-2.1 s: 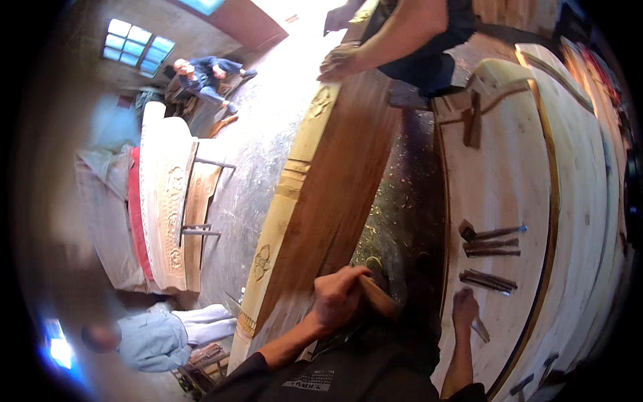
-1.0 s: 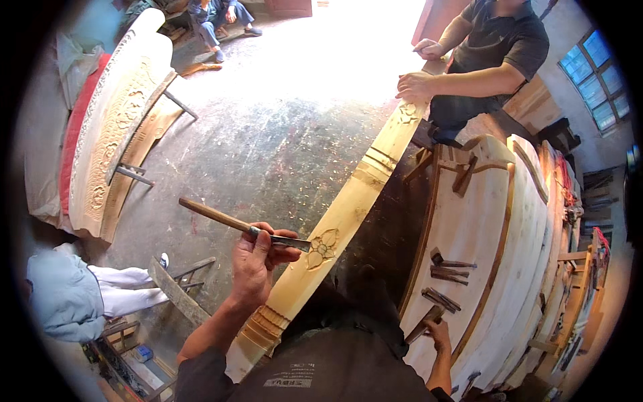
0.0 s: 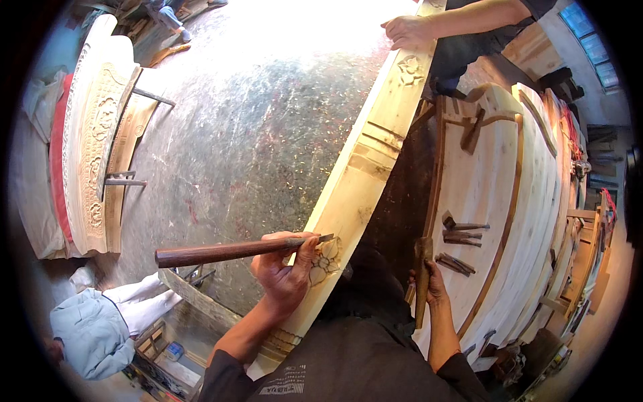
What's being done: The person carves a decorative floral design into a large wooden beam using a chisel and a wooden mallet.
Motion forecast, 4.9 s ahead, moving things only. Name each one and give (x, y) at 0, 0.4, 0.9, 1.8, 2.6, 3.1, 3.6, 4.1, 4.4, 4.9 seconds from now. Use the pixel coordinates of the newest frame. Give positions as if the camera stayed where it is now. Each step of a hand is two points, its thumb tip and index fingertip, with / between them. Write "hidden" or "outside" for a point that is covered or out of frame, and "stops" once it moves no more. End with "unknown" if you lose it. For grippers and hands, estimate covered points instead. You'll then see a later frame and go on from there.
wooden-handled chisel: (244, 249) (247, 250) (249, 247) (300, 256) (345, 248) (293, 242) (243, 234) (250, 242) (255, 240) (285, 227)
wooden mallet: (422, 273) (423, 274) (426, 270) (471, 263) outside (387, 343) (469, 297) (467, 285) (460, 287) (482, 284)
left hand: (312, 242)/(301, 237) (316, 241)/(307, 237) (317, 240)/(312, 237) (335, 240)/(331, 238) (337, 243)/(329, 250) (335, 242)/(330, 246) (304, 238)/(298, 230) (313, 244)/(304, 237) (316, 244)/(311, 238) (320, 243)/(322, 229)
right hand: (429, 259)/(416, 261) (430, 261)/(417, 263) (433, 258)/(420, 258) (429, 285)/(462, 233) (435, 395)/(515, 340) (434, 323)/(476, 264) (438, 300)/(504, 235) (442, 278)/(501, 228) (442, 276)/(495, 227) (468, 246)/(518, 177)

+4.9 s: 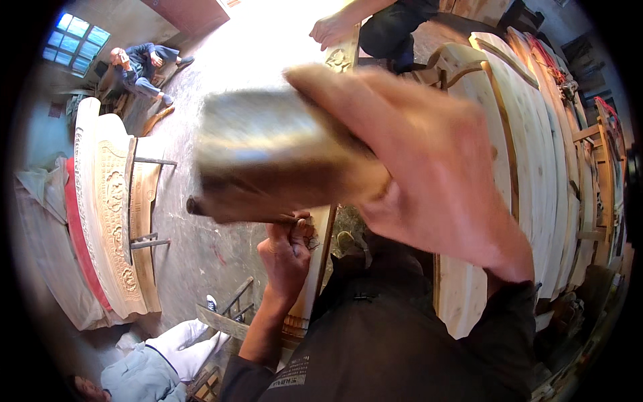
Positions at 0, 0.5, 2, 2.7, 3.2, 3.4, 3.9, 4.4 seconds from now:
wooden-handled chisel: (263, 218) (249, 214) (241, 229) (268, 224) (253, 221) (249, 211) (222, 216) (396, 249)
wooden mallet: (291, 156) (89, 145) (291, 160) (289, 161) (209, 106) (239, 143) (311, 127) (434, 166)
left hand: (299, 226)/(292, 211) (299, 226)/(286, 208) (297, 221)/(292, 218) (296, 219)/(292, 216) (305, 223)/(297, 216) (306, 221)/(296, 216) (277, 214)/(272, 210) (386, 261)/(380, 224)
right hand: (349, 158)/(315, 81) (153, 127)/(135, 110) (336, 152)/(289, 100) (319, 144)/(303, 112) (329, 131)/(301, 99) (300, 104)/(284, 82) (327, 138)/(311, 76) (419, 198)/(424, 179)

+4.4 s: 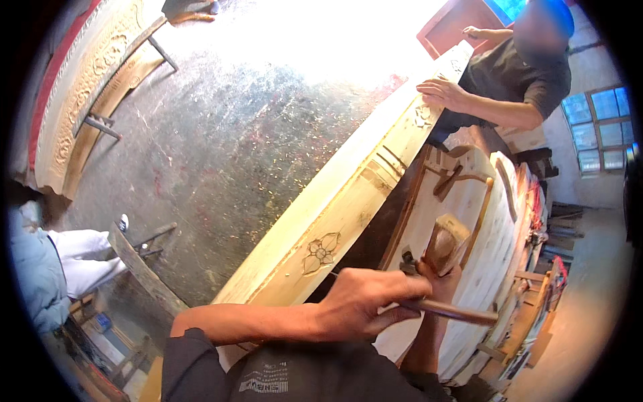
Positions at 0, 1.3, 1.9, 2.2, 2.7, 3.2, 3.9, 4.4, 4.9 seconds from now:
wooden-handled chisel: (427, 305) (400, 320) (398, 318) (402, 302) (400, 280) (390, 314) (406, 308) (409, 295) (417, 267)
wooden mallet: (443, 246) (427, 257) (425, 259) (488, 296) (560, 300) (554, 316) (521, 308) (521, 302) (552, 298)
left hand: (409, 309)/(427, 282) (409, 311)/(391, 303) (415, 316)/(381, 303) (420, 297)/(387, 291) (419, 274)/(389, 271) (415, 311)/(388, 303) (424, 300)/(396, 296) (428, 285)/(400, 283) (431, 260)/(403, 263)
right hand: (417, 262)/(429, 251) (402, 274)/(415, 258) (400, 275)/(414, 256) (469, 294)/(494, 272) (556, 301)/(577, 262) (518, 283)/(556, 270) (483, 285)/(524, 270) (482, 279)/(523, 263) (510, 272)/(553, 258)

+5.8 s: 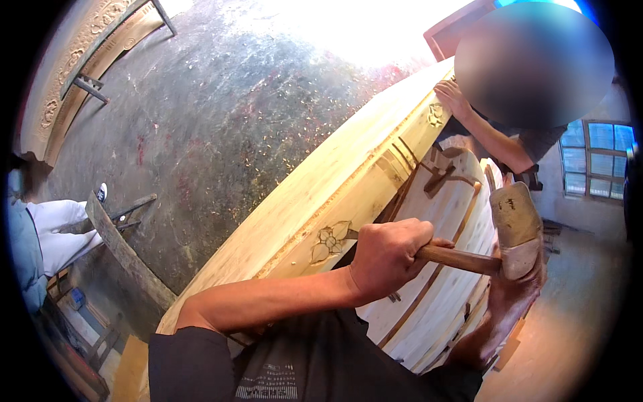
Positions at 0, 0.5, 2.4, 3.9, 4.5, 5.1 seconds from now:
wooden-handled chisel: (425, 251) (420, 279) (414, 282) (297, 200) (284, 193) (278, 185)
wooden mallet: (516, 229) (539, 292) (536, 323) (463, 283) (461, 279) (461, 275)
left hand: (437, 246)/(414, 249) (442, 272)/(415, 271) (440, 274)/(407, 275) (307, 163)/(312, 214) (294, 157)/(301, 209) (282, 146)/(291, 198)
right hand: (532, 263)/(558, 242) (501, 270)/(529, 263) (510, 285)/(532, 274) (428, 287)/(444, 279) (428, 285)/(439, 278) (429, 282)/(440, 274)

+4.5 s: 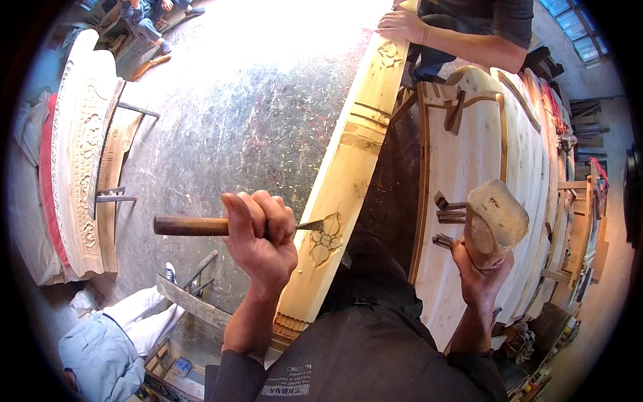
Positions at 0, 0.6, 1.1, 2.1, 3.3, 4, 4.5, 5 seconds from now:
wooden-handled chisel: (229, 227) (228, 221) (261, 218) (281, 217) (242, 211) (243, 206) (249, 202) (302, 160)
wooden mallet: (493, 224) (491, 220) (435, 181) (273, 170) (466, 165) (462, 163) (453, 158) (511, 47)
left hand: (219, 198)/(256, 231) (212, 193)/(247, 225) (285, 188)/(297, 223) (309, 183)/(308, 223) (248, 176)/(271, 221) (252, 170)/(272, 218) (269, 166)/(277, 215) (333, 139)/(327, 186)
right hand: (456, 244)/(467, 232) (454, 241)/(464, 227) (425, 208)/(462, 133) (320, 119)/(307, 99) (440, 187)/(441, 182) (437, 186)/(439, 180) (427, 188)/(436, 176) (463, 98)/(478, 60)

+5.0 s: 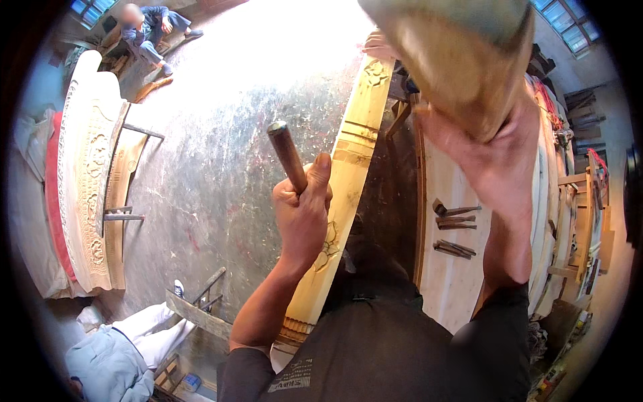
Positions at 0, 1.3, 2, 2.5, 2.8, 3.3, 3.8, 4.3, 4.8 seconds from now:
wooden-handled chisel: (297, 176) (232, 222) (238, 230) (255, 210) (258, 207) (295, 184) (294, 187) (296, 191) (334, 186)
wooden mallet: (464, 60) (452, 109) (428, 182) (429, 186) (429, 189) (425, 188) (425, 190) (424, 176) (429, 141)
left hand: (322, 156)/(320, 198) (245, 190)/(274, 217) (248, 206)/(274, 226) (261, 187)/(286, 214) (267, 181)/(288, 209) (321, 166)/(322, 198) (320, 165)/(316, 199) (328, 173)/(316, 204) (361, 178)/(341, 206)
right hand: (424, 113)/(436, 77) (423, 155)/(430, 126) (415, 209)/(423, 198) (416, 215)/(426, 193) (418, 215)/(428, 193) (414, 215)/(423, 189) (414, 217)/(425, 192) (414, 200)/(427, 159) (423, 176)/(448, 114)

